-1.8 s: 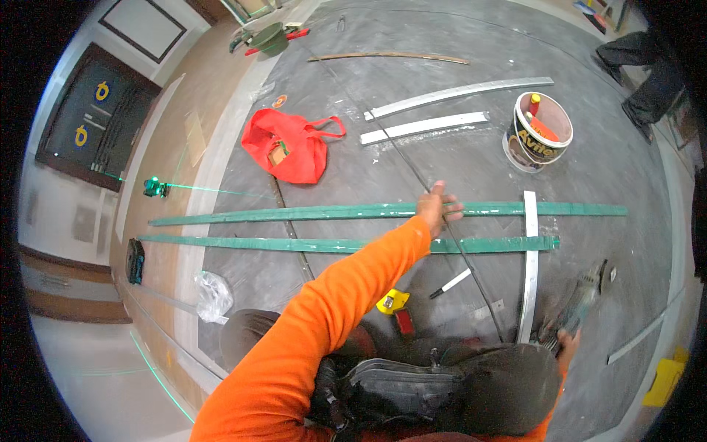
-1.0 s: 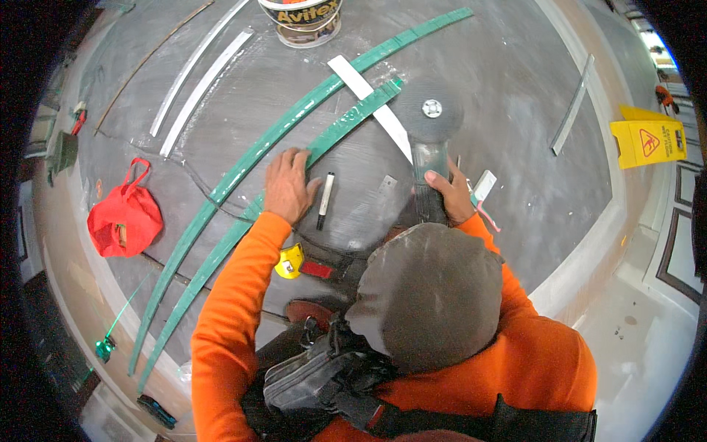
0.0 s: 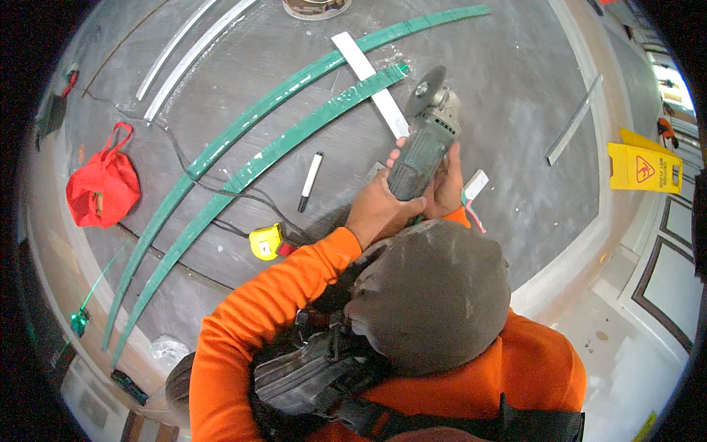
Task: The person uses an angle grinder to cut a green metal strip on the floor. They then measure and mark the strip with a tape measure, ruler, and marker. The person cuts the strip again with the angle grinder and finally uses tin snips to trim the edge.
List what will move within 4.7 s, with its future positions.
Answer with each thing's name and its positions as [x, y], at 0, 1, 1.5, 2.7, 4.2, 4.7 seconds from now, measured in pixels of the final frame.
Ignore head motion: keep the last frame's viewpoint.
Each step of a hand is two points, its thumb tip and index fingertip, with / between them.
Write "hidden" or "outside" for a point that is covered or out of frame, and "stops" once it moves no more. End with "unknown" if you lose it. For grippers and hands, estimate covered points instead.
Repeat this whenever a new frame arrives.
angle grinder: [425, 141] [433, 135] [466, 125] [450, 109] [460, 115] [457, 115]
long green metal strip: [252, 172] [252, 172] [258, 169] [261, 167] [267, 180] [267, 180]
left hand: [420, 201]/[390, 173] [431, 191]/[403, 171] [312, 136]/[308, 118] [325, 131]/[309, 124] [331, 147]/[320, 128] [331, 146]/[321, 131]
right hand: [453, 142]/[412, 132] [449, 150]/[420, 146] [458, 140]/[467, 127] [446, 131]/[452, 106] [454, 136]/[468, 116] [454, 135]/[464, 115]

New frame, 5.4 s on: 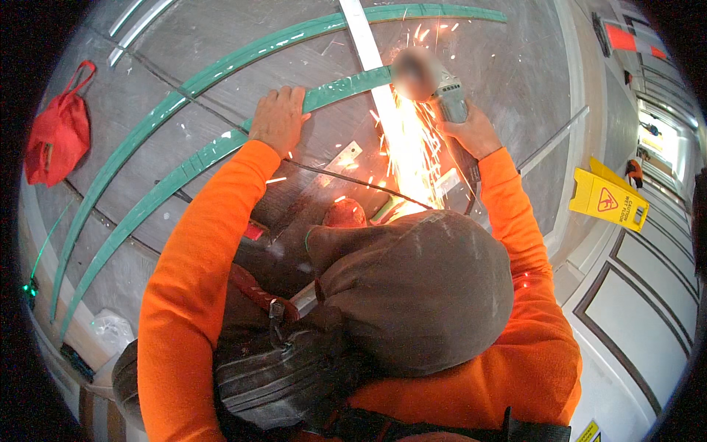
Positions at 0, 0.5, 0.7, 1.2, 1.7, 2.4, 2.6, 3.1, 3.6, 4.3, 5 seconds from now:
angle grinder: [447, 99] [445, 96] [444, 95] [465, 106] [454, 112] [452, 110] [448, 100] [463, 115] [452, 114] [462, 115] [475, 155]
long green metal strip: [231, 141] [231, 141] [230, 139] [228, 138] [232, 139] [232, 142] [231, 141] [233, 147] [236, 146] [235, 142] [221, 162]
left hand: [307, 115]/[299, 96] [306, 113]/[298, 96] [307, 114]/[299, 94] [305, 111]/[299, 87] [301, 112]/[298, 97] [302, 108]/[298, 98] [302, 111]/[296, 100] [311, 119]/[305, 93] [311, 123]/[307, 97] [315, 123]/[309, 96] [173, 209]/[159, 180]
right hand: [441, 125]/[452, 104] [436, 122]/[451, 100] [435, 122]/[452, 103] [450, 126]/[462, 108] [444, 131]/[458, 115] [443, 130]/[449, 108] [440, 123]/[449, 102] [456, 136]/[465, 120] [442, 142]/[454, 123] [446, 136]/[460, 120] [463, 164]/[454, 164]

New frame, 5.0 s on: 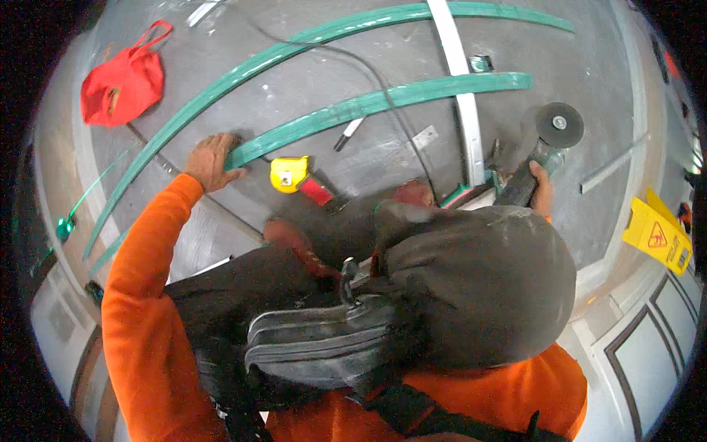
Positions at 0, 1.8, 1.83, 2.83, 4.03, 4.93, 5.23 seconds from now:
angle grinder: [544, 157] [507, 120] [507, 120] [503, 105] [510, 107] [511, 120] [512, 115]
long green metal strip: [298, 129] [349, 104] [348, 104] [347, 104] [348, 102] [352, 109] [352, 108]
left hand: [243, 165]/[232, 137] [311, 127]/[313, 106] [312, 126]/[313, 106] [315, 126]/[316, 104] [319, 119]/[314, 107] [330, 129]/[330, 102] [329, 129]/[329, 103]
right hand: [531, 164]/[523, 163] [499, 148]/[511, 130] [499, 147]/[510, 129] [494, 130]/[503, 111] [498, 132]/[508, 111] [501, 148]/[512, 130] [504, 139]/[516, 113]

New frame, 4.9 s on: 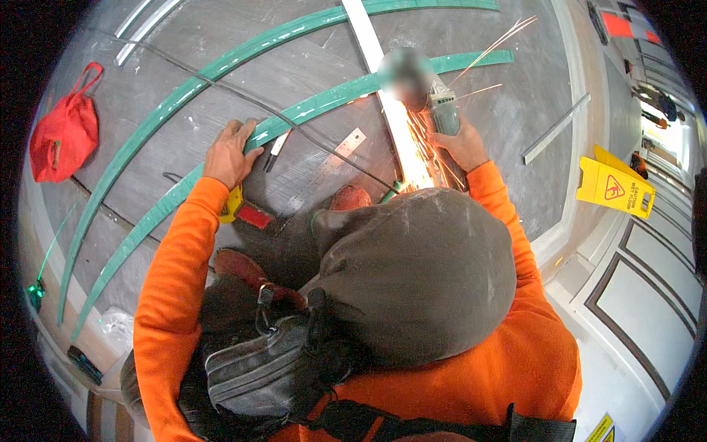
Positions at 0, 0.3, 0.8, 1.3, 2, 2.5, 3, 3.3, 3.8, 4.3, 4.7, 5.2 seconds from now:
angle grinder: [439, 107] [438, 103] [437, 102] [444, 108] [441, 101] [437, 101] [456, 119] [451, 119] [440, 106] [436, 106] [453, 116] [329, 55]
long green metal strip: [276, 125] [276, 124] [277, 124] [277, 125] [276, 124] [272, 126] [308, 114] [291, 118] [279, 121] [276, 120] [269, 143] [221, 177]
black power cord: [260, 104] [260, 104] [260, 104] [260, 104] [260, 104] [260, 104] [260, 104] [260, 104] [260, 104] [260, 104] [260, 104] [146, 112]
left hand: [256, 148]/[253, 121] [256, 149]/[253, 122] [258, 152]/[256, 120] [254, 149]/[250, 127] [256, 147]/[252, 126] [249, 148]/[252, 130] [249, 149]/[264, 117] [255, 149]/[266, 114] [256, 151]/[267, 111] [258, 151]/[267, 112] [290, 145]/[289, 114] [130, 91]/[136, 99]
right hand: [431, 137]/[441, 117] [433, 128]/[443, 100] [430, 125]/[441, 107] [435, 131]/[447, 110] [431, 126]/[442, 106] [428, 124]/[440, 104] [443, 138]/[459, 119] [440, 140]/[452, 122] [433, 131]/[445, 110] [429, 131]/[442, 108] [447, 133]/[456, 122] [328, 33]/[306, 48]

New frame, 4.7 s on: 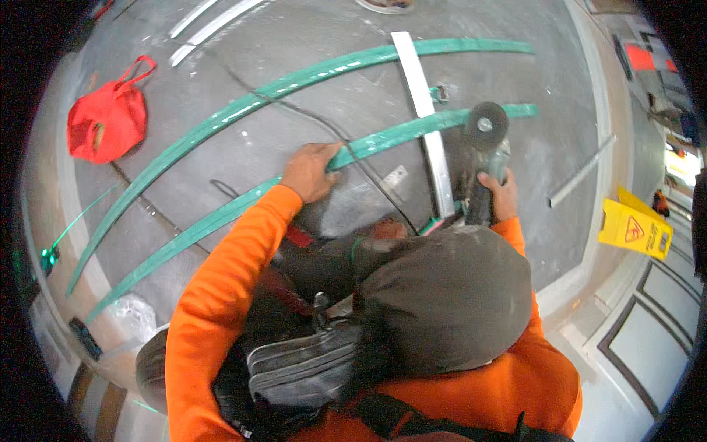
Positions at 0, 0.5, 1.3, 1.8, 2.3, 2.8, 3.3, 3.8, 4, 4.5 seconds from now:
angle grinder: [487, 158] [380, 92] [270, 59] [262, 55] stops
long green metal strip: [315, 168] [265, 193] [265, 193] [265, 193] [265, 193] [274, 179] [298, 155] [288, 162] [288, 170] [288, 170]
short green metal strip piece: hidden [492, 112] [492, 112] [492, 112] [507, 127] [514, 127] stops
white marker with black cap: [323, 175] [323, 175] [323, 175] [323, 175] [323, 175] [323, 175] [323, 175] [323, 175] [323, 175] [329, 188]
black power cord: [309, 114] [200, 119] [175, 150] stops
left hand: [336, 173]/[338, 143] [184, 94]/[189, 104] [244, 93]/[227, 76] [229, 96]/[219, 78] [220, 100]/[208, 76] [232, 220]/[225, 199] [298, 173]/[298, 145] [272, 188]/[272, 168] [273, 224]/[277, 202] [270, 232]/[274, 201]
right hand: [482, 175]/[490, 165] [384, 73]/[361, 84] [265, 53]/[263, 59] [457, 132]/[461, 118] [506, 131]/[506, 114] [395, 206]/[391, 195] [367, 226]/[362, 214] [367, 225]/[360, 212] [362, 222]/[358, 206] [322, 198]/[318, 186]

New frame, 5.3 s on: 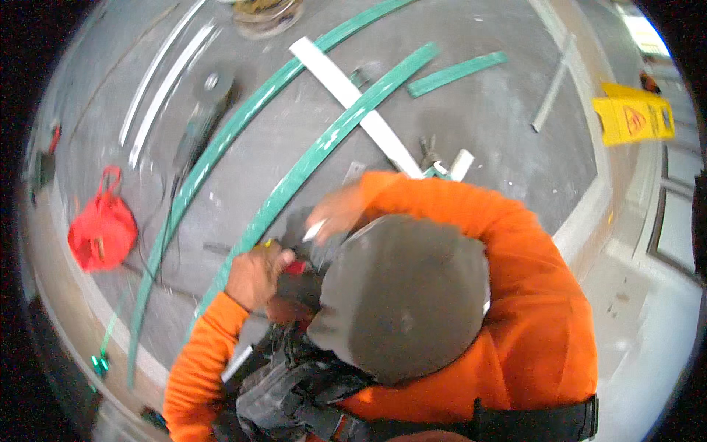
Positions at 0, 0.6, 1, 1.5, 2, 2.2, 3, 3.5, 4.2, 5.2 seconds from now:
yellow tape measure: [268, 250] [271, 252] [257, 277] [310, 221] [212, 293] [213, 296] [233, 280] [234, 282] [228, 280] [227, 281]
white marker with black cap: [315, 230] [362, 180] [294, 224] [318, 173] [440, 68] [474, 44] [475, 42] [395, 119] [350, 124] [335, 115]
left hand: [286, 257]/[276, 258] [263, 266]/[262, 243] [262, 300]/[249, 261] [316, 215]/[312, 196] [225, 285]/[222, 276] [220, 281]/[220, 283] [239, 261]/[238, 267] [240, 264]/[239, 269] [234, 261]/[233, 267] [233, 261]/[233, 268]
right hand: [325, 232]/[321, 226] [348, 190]/[342, 188] [282, 239]/[275, 235] [301, 194]/[303, 187] [415, 69]/[418, 61] [450, 47]/[456, 43] [455, 45]/[463, 48] [401, 108]/[383, 95] [337, 125]/[327, 115] [323, 126]/[320, 122]

